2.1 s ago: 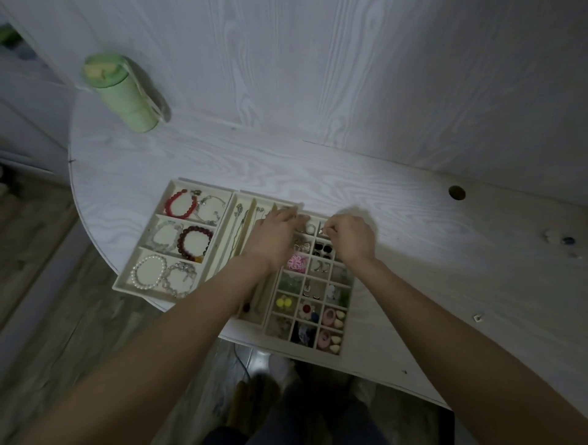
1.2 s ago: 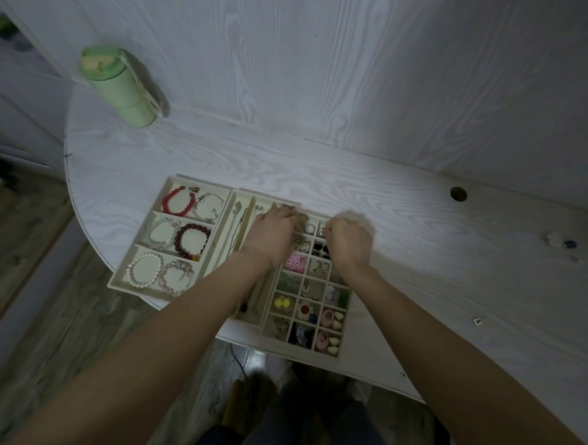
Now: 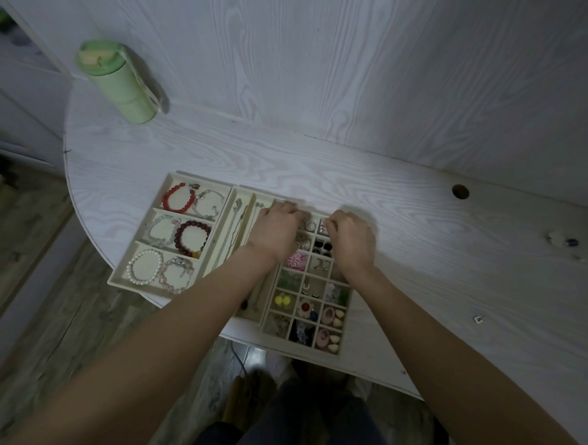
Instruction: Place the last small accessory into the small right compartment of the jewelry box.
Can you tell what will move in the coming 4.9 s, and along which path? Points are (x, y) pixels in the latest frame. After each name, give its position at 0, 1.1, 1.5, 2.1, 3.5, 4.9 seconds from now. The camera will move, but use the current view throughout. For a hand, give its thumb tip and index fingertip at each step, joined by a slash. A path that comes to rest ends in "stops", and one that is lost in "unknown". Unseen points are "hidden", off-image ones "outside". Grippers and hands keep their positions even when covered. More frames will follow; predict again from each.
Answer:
left hand: (294, 233)/(311, 209) (342, 226)/(345, 225) (344, 225)/(343, 230) (348, 226)/(345, 227) (334, 235)/(353, 228) (340, 240)/(345, 230)
right hand: (330, 217)/(331, 223) (347, 232)/(335, 217) (349, 230)/(344, 226) (357, 231)/(354, 231) (372, 241)/(360, 239) (365, 242)/(352, 231)

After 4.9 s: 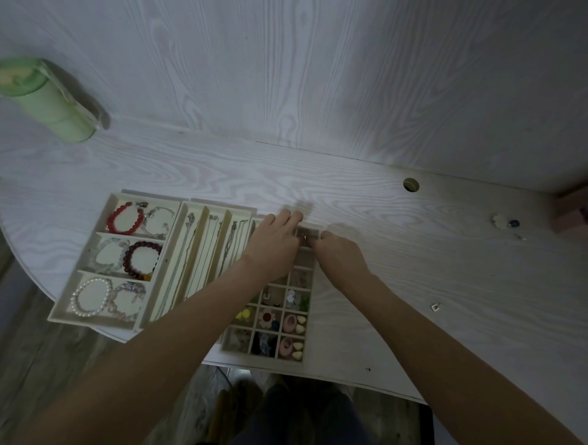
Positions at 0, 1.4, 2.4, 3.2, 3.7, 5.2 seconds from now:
left hand: (295, 246)/(301, 235) (309, 235)/(321, 232) (309, 241)/(307, 237) (305, 235)/(304, 234) (304, 230)/(301, 228) (290, 237)/(305, 230)
right hand: (321, 244)/(308, 235) (309, 245)/(314, 219) (309, 240)/(310, 236) (310, 240)/(312, 239) (315, 233)/(318, 231) (323, 243)/(322, 246)

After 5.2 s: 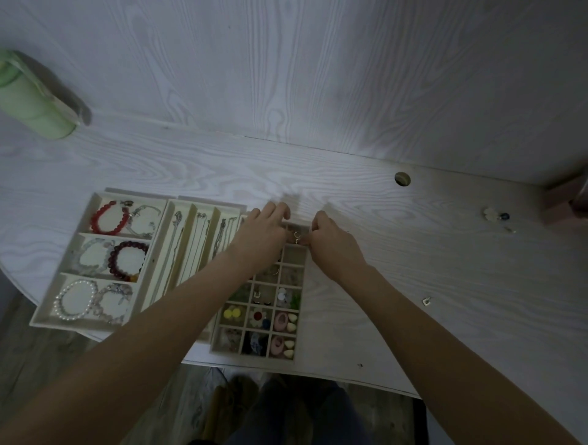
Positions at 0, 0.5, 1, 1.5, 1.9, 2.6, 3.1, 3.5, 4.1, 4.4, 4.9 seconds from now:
left hand: (280, 234)/(296, 227) (287, 226)/(296, 226) (272, 231)/(296, 228) (283, 234)/(288, 233) (262, 232)/(278, 230) (276, 234)/(289, 231) (275, 234)/(289, 233) (275, 239)/(302, 223) (398, 279)/(403, 268) (428, 309)/(421, 285) (429, 293)/(431, 294)
right hand: (313, 240)/(313, 243) (315, 239)/(313, 239) (317, 238)/(313, 238) (312, 238)/(306, 233) (315, 242)/(313, 239) (315, 242)/(312, 238) (315, 241)/(312, 237) (326, 240)/(314, 227) (438, 297)/(424, 274) (435, 300)/(431, 297) (438, 300)/(430, 297)

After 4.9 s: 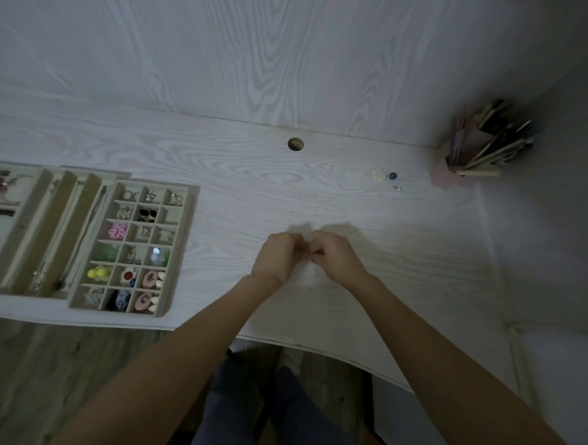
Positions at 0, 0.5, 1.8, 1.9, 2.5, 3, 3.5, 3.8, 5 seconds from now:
small square silver earring: (307, 250) (244, 224) (125, 243) (126, 243) (130, 246) (125, 249) (121, 251) (118, 252) (126, 253)
left hand: (301, 248)/(306, 249) (244, 219)/(241, 222) (68, 239)/(94, 222) (74, 244)/(100, 221) (85, 240)/(106, 216) (89, 245)/(111, 217) stops
right hand: (313, 254)/(308, 252) (242, 235)/(244, 228) (145, 246)/(133, 256) (148, 249)/(134, 258) (134, 253)/(129, 251) (144, 252)/(134, 258) (148, 252)/(134, 257) (151, 258)/(131, 259) (149, 250)/(145, 252)

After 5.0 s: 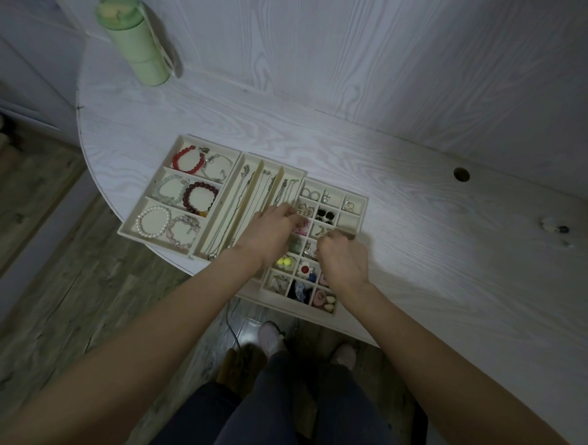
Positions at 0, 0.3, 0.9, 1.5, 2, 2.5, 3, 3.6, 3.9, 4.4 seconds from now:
blue bead and white flower earring: (556, 227) (556, 227) (556, 227) (556, 227) (556, 227) (563, 230) (560, 226) (454, 207) (372, 208) (328, 245)
left hand: (287, 234)/(307, 212) (291, 234)/(308, 212) (287, 235)/(307, 213) (357, 213)/(368, 196) (528, 227)/(532, 215) (556, 231)/(557, 220) (561, 228)/(561, 227) (451, 215)/(450, 227) (369, 217)/(368, 227) (320, 250)/(323, 241)
right hand: (332, 251)/(325, 252) (335, 253)/(324, 248) (327, 244)/(324, 235) (398, 220)/(396, 213) (580, 252)/outside (561, 244)/(569, 234) (560, 239)/(566, 237) (456, 211)/(450, 211) (368, 213)/(371, 208) (325, 246)/(331, 243)

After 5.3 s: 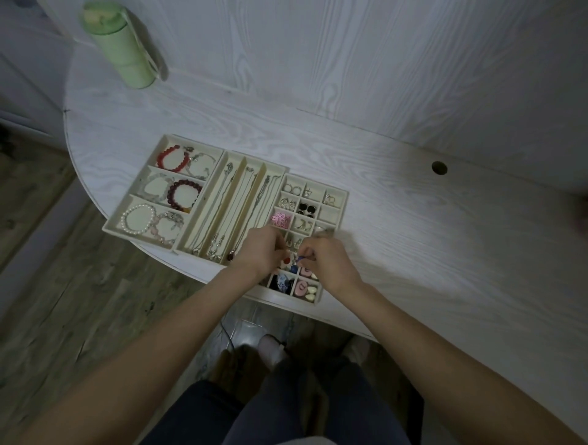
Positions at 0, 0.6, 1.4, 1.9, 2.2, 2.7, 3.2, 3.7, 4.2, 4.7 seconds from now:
left hand: (284, 249)/(284, 248) (276, 259)/(286, 252) (272, 267)/(278, 258) (274, 274)/(279, 267) (281, 266)/(284, 258) (283, 261)/(284, 252) (281, 266)/(290, 256) (293, 259)/(287, 250) (288, 257)/(285, 241) (289, 258)/(284, 241)

